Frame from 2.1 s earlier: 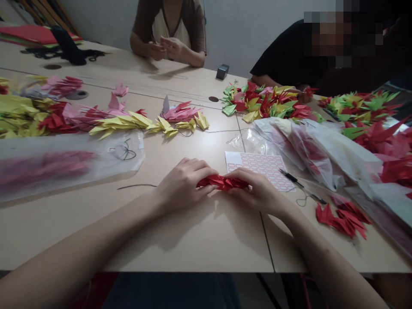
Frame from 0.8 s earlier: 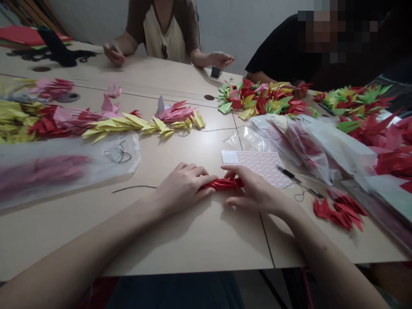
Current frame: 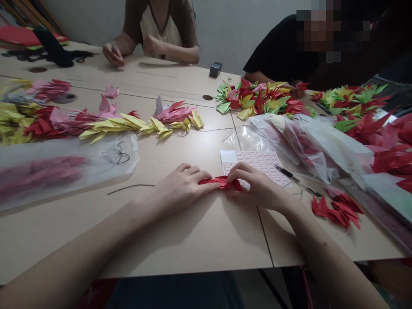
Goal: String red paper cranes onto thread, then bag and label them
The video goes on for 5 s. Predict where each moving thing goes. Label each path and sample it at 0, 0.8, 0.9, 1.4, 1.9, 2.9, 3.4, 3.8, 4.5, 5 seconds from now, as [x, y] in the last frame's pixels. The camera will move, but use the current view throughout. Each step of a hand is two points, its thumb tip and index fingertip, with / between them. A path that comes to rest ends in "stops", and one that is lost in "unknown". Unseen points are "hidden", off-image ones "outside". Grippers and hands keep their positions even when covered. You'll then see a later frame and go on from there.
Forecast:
right hand: [231, 194]/[228, 187] [236, 182]/[232, 183] [236, 180]/[232, 182] [236, 172]/[234, 174] [231, 178]/[227, 170] [234, 192]/[230, 190] [236, 183]/[236, 181] [238, 179]/[230, 173] [239, 175]/[243, 184] [233, 184]/[232, 180]

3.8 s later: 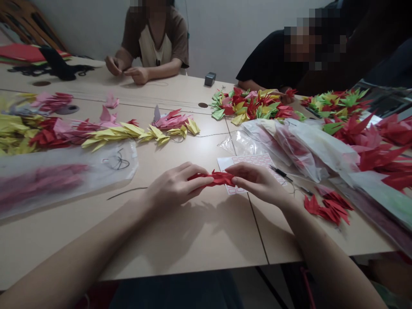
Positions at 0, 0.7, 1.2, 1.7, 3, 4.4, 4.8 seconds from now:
string of red paper cranes on dark thread: [212, 179] [213, 182] [214, 185] [214, 184] [210, 180] [205, 186] [206, 186]
left hand: [203, 185]/[215, 181] [204, 187]/[217, 183] [204, 189]/[220, 185] [205, 186]/[218, 180] [204, 187]/[214, 178] [200, 191]/[208, 186] [199, 189]/[211, 183]
right hand: [231, 180]/[224, 175] [232, 176]/[236, 185] [227, 184]/[227, 182] [228, 180]/[222, 177] [233, 183]/[231, 182] [218, 192]/[219, 193] [218, 189]/[213, 182]

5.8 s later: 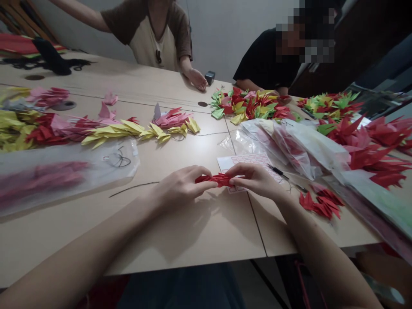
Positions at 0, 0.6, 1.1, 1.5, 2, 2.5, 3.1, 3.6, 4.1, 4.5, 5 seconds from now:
string of red paper cranes on dark thread: [212, 180] [215, 170] [215, 172] [213, 173] [213, 176] [212, 184] [214, 202] [214, 197] [216, 206] [215, 179] [214, 178]
left hand: [206, 186]/[217, 183] [205, 175]/[215, 173] [205, 177]/[214, 174] [204, 177]/[213, 173] [205, 179]/[216, 176] [206, 187]/[217, 183] [210, 200]/[218, 199] [209, 196]/[216, 196] [212, 204]/[219, 205] [206, 183]/[217, 180] [205, 179]/[216, 179]
right hand: [229, 181]/[226, 177] [236, 177]/[239, 170] [237, 178]/[240, 169] [237, 181]/[233, 168] [242, 177]/[238, 172] [242, 185]/[238, 179] [247, 203]/[240, 199] [248, 195]/[241, 190] [250, 204]/[239, 200] [237, 179]/[233, 170] [231, 175]/[226, 163]

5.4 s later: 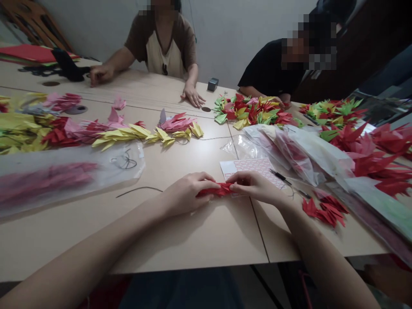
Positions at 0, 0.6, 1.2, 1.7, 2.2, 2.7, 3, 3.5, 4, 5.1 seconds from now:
string of red paper cranes on dark thread: [216, 190] [204, 202] [202, 207] [200, 216] [208, 201] [216, 202] [210, 206] [199, 206] [198, 209] [199, 190]
left hand: [211, 194]/[221, 190] [181, 182]/[191, 167] [167, 204]/[168, 203] [157, 205]/[161, 206] [195, 206]/[195, 188] [208, 203]/[209, 197] [197, 207]/[194, 182] [157, 206]/[157, 209] [153, 206]/[155, 210] [196, 195]/[192, 192]
right hand: [229, 187]/[225, 188] [238, 176]/[232, 167] [183, 208]/[178, 202] [188, 218]/[181, 202] [227, 199]/[223, 193] [226, 203]/[223, 197] [225, 213]/[224, 191] [203, 206]/[199, 196] [207, 213]/[205, 193] [207, 195]/[203, 189]

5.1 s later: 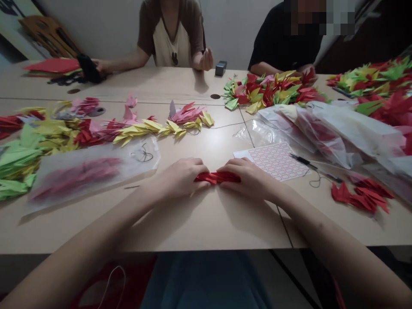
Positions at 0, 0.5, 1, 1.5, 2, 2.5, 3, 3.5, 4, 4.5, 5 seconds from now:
string of red paper cranes on dark thread: [214, 178] [214, 167] [215, 171] [215, 174] [213, 171] [212, 179] stops
left hand: [211, 183]/[206, 180] [206, 172]/[205, 168] [208, 173]/[204, 172] [209, 177]/[206, 176] [205, 173]/[202, 172] [210, 181]/[206, 177] [208, 181]/[204, 177] [206, 178]/[206, 173] stops
right hand: [221, 183]/[217, 176] [224, 171]/[220, 162] [225, 174]/[223, 164] [226, 172]/[224, 163] [224, 178]/[221, 168] [214, 182]/[211, 173] [218, 178]/[214, 176] [221, 172]/[218, 175] [222, 173]/[216, 179] [220, 175]/[216, 179] [220, 182]/[215, 168]

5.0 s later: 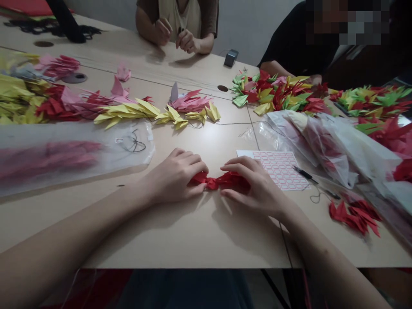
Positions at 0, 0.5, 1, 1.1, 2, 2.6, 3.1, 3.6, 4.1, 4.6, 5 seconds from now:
string of red paper cranes on dark thread: [216, 182] [219, 183] [221, 184] [221, 183] [223, 178] [229, 178] [227, 180] [219, 181] stops
left hand: [204, 182]/[206, 176] [206, 184]/[206, 180] [204, 179]/[201, 180] [205, 177]/[200, 179] [197, 179]/[197, 181] [194, 179]/[197, 182] [187, 181]/[185, 182] [211, 185]/[211, 177] [211, 188]/[211, 178] [209, 183]/[211, 176] [213, 185]/[212, 181]
right hand: [224, 188]/[220, 172] [216, 189]/[212, 175] [218, 185]/[220, 183] [218, 183]/[220, 182] [225, 187]/[226, 171] [223, 177]/[223, 177] [231, 184]/[229, 173] [222, 186]/[221, 179] [229, 188]/[220, 181] [226, 187]/[222, 181] [224, 186]/[222, 184]

